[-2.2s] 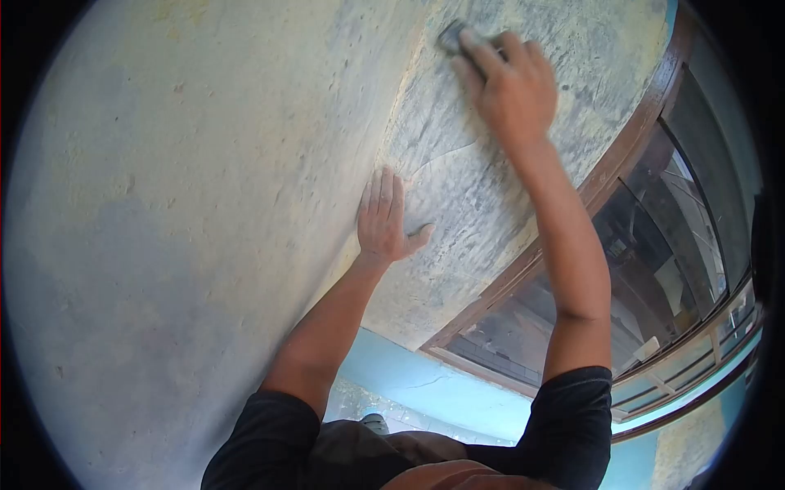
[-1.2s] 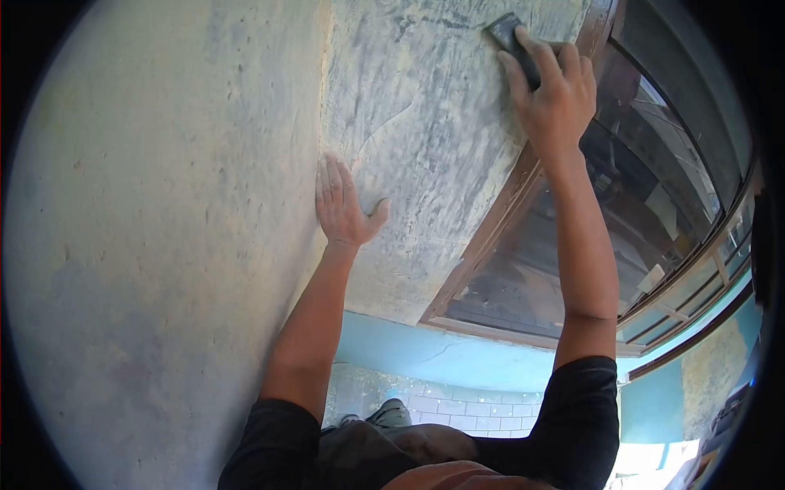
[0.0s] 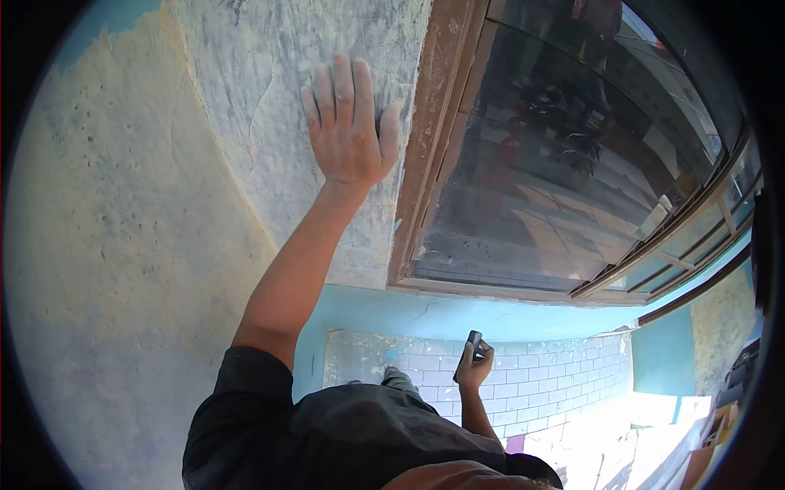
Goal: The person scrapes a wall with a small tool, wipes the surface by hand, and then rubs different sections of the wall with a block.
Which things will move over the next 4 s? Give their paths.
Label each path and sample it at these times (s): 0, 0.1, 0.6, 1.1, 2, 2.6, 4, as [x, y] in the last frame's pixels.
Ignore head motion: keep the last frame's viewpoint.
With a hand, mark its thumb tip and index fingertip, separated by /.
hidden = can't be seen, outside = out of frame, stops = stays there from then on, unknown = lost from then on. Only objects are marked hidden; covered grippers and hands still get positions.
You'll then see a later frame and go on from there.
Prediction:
black rectangular sanding block: [467, 355] [472, 346] [458, 322] [487, 331] [397, 306] [317, 230] outside
left hand: [393, 108]/[356, 62] [395, 171]/[370, 133] [347, 155]/[299, 122] [380, 183]/[348, 149] [355, 284]/[392, 260] [285, 218]/[313, 192] outside
right hand: [467, 344]/[477, 342] [473, 336]/[482, 335] [462, 308]/[470, 304] [496, 319]/[499, 318] [402, 271]/[372, 287] [339, 264]/[326, 241] outside

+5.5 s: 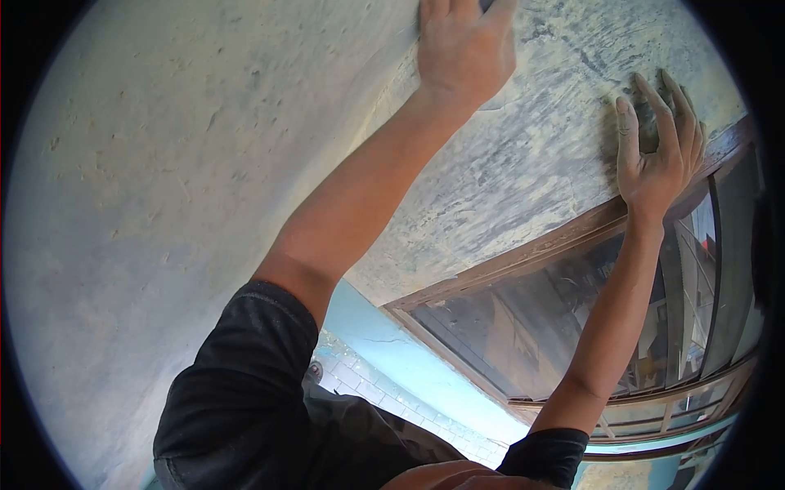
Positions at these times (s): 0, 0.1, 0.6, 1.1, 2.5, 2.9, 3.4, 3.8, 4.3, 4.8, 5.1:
black rectangular sanding block: [488, 5] [413, 89] [410, 107] [438, 132] [429, 78] [475, 45] [485, 41] [476, 43] [467, 38] [511, 144] [460, 65]
left hand: [493, 29]/outside [425, 106]/[434, 78] [414, 126]/[427, 101] [446, 150]/[455, 126] [440, 100]/[447, 71] [479, 76]/[496, 47] [491, 61]/[511, 32] [496, 66]/[509, 38] [492, 70]/[505, 40] [506, 168]/[529, 147] [475, 99]/[494, 68]
right hand: [624, 103]/[637, 80] [617, 106]/[631, 84] [598, 118]/[611, 101] [579, 112]/[600, 71] [574, 118]/[592, 83] [572, 121]/[592, 84] [571, 128]/[587, 99] [573, 124]/[586, 87] [576, 123]/[591, 91] [594, 127]/[597, 101] [593, 133]/[597, 108]

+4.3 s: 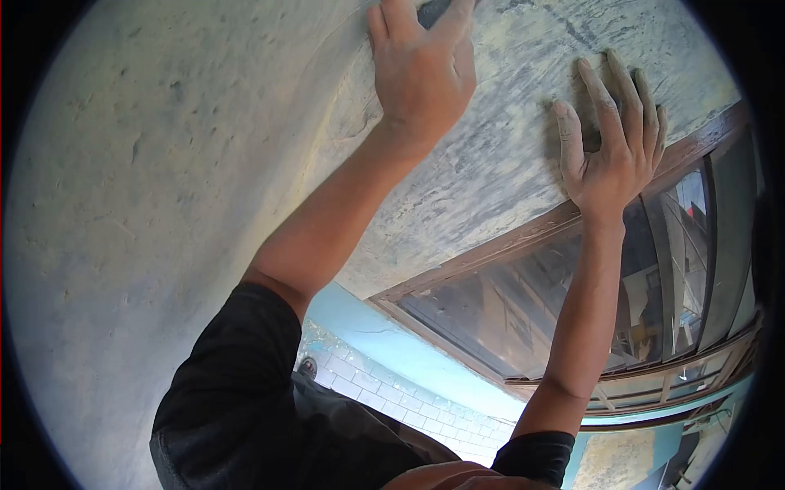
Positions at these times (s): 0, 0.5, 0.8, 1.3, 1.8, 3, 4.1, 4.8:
black rectangular sanding block: [434, 11] [489, 126] [427, 42] [430, 119] [295, 310] [413, 457] [420, 448] [415, 436]
left hand: [465, 45]/[478, 10] [485, 152]/[510, 129] [446, 79]/[467, 43] [427, 140]/[452, 121] [298, 318]/[297, 298] [388, 463]/[382, 453] [339, 254]/[353, 249] [351, 254]/[378, 252]
right hand: [564, 101]/[580, 65] [585, 105]/[587, 76] [583, 111]/[587, 84] [585, 104]/[586, 78] [395, 215]/[412, 183] [428, 446]/[416, 445] [433, 450]/[429, 442] [429, 439]/[426, 429]

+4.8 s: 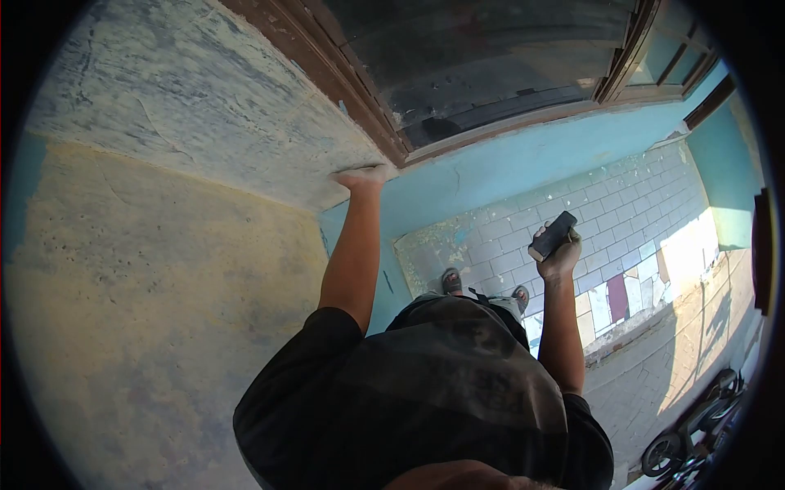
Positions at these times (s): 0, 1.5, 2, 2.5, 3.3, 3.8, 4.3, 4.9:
black rectangular sanding block: [552, 236] [515, 217] [525, 222] [462, 202] [355, 163] [369, 168] [354, 161] [366, 158]
left hand: [327, 169]/[346, 142] [329, 126]/[296, 111] [327, 122]/[300, 106] [304, 112]/[281, 83] [278, 76]/[263, 45] [279, 76]/[264, 44] [282, 77]/[263, 45] [279, 86]/[261, 55]
right hand: [569, 228]/[555, 220] [533, 202]/[515, 201] [535, 204]/[520, 207] [466, 186]/[459, 191] [368, 161]/[365, 157] [377, 164]/[372, 157] [376, 166]/[368, 159] [385, 163]/[378, 161]

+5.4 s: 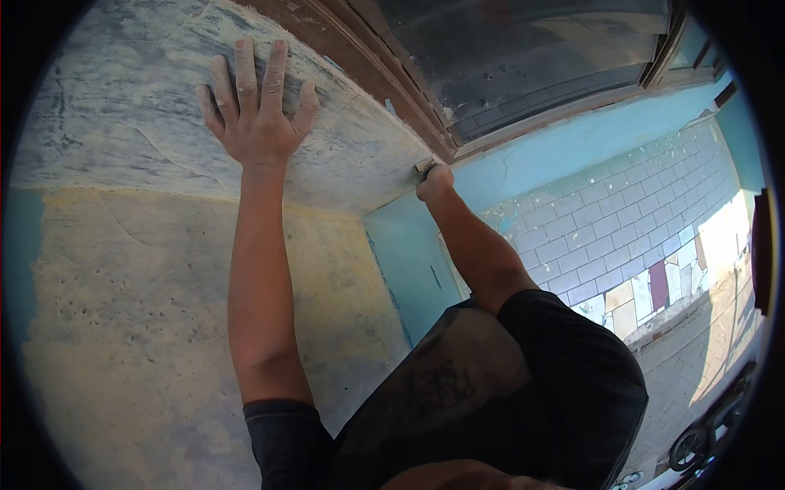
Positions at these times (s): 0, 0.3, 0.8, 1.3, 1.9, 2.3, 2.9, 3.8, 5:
black rectangular sanding block: [426, 170] [418, 162] [427, 161] [415, 163] [417, 160] [417, 169] [413, 155] [432, 173] [426, 157]

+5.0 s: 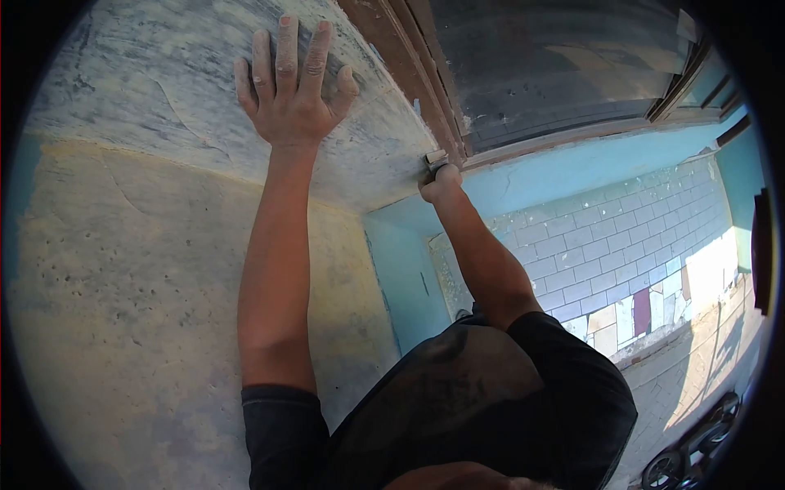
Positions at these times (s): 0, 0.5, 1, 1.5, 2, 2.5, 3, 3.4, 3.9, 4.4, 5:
black rectangular sanding block: [435, 163] [413, 148] [401, 133] [422, 168] [418, 118] [422, 164] [417, 133] [402, 117] [438, 177] [548, 190] [542, 201]
left hand: [349, 65]/[329, 26] [349, 71]/[325, 32] [341, 63]/[315, 26] [337, 64]/[320, 26] [339, 68]/[321, 27] [334, 65]/[319, 28] [331, 71]/[309, 27] [347, 68]/[329, 30] [361, 101]/[333, 64] unknown
right hand: [445, 167]/[441, 161] [429, 161]/[426, 154] [396, 150]/[413, 136] [411, 163]/[424, 156] [400, 134]/[417, 125] [412, 159]/[426, 154] [402, 142]/[427, 122] [391, 140]/[396, 117] [434, 187]/[432, 156] [539, 182]/[546, 162] [534, 197]/[533, 175]

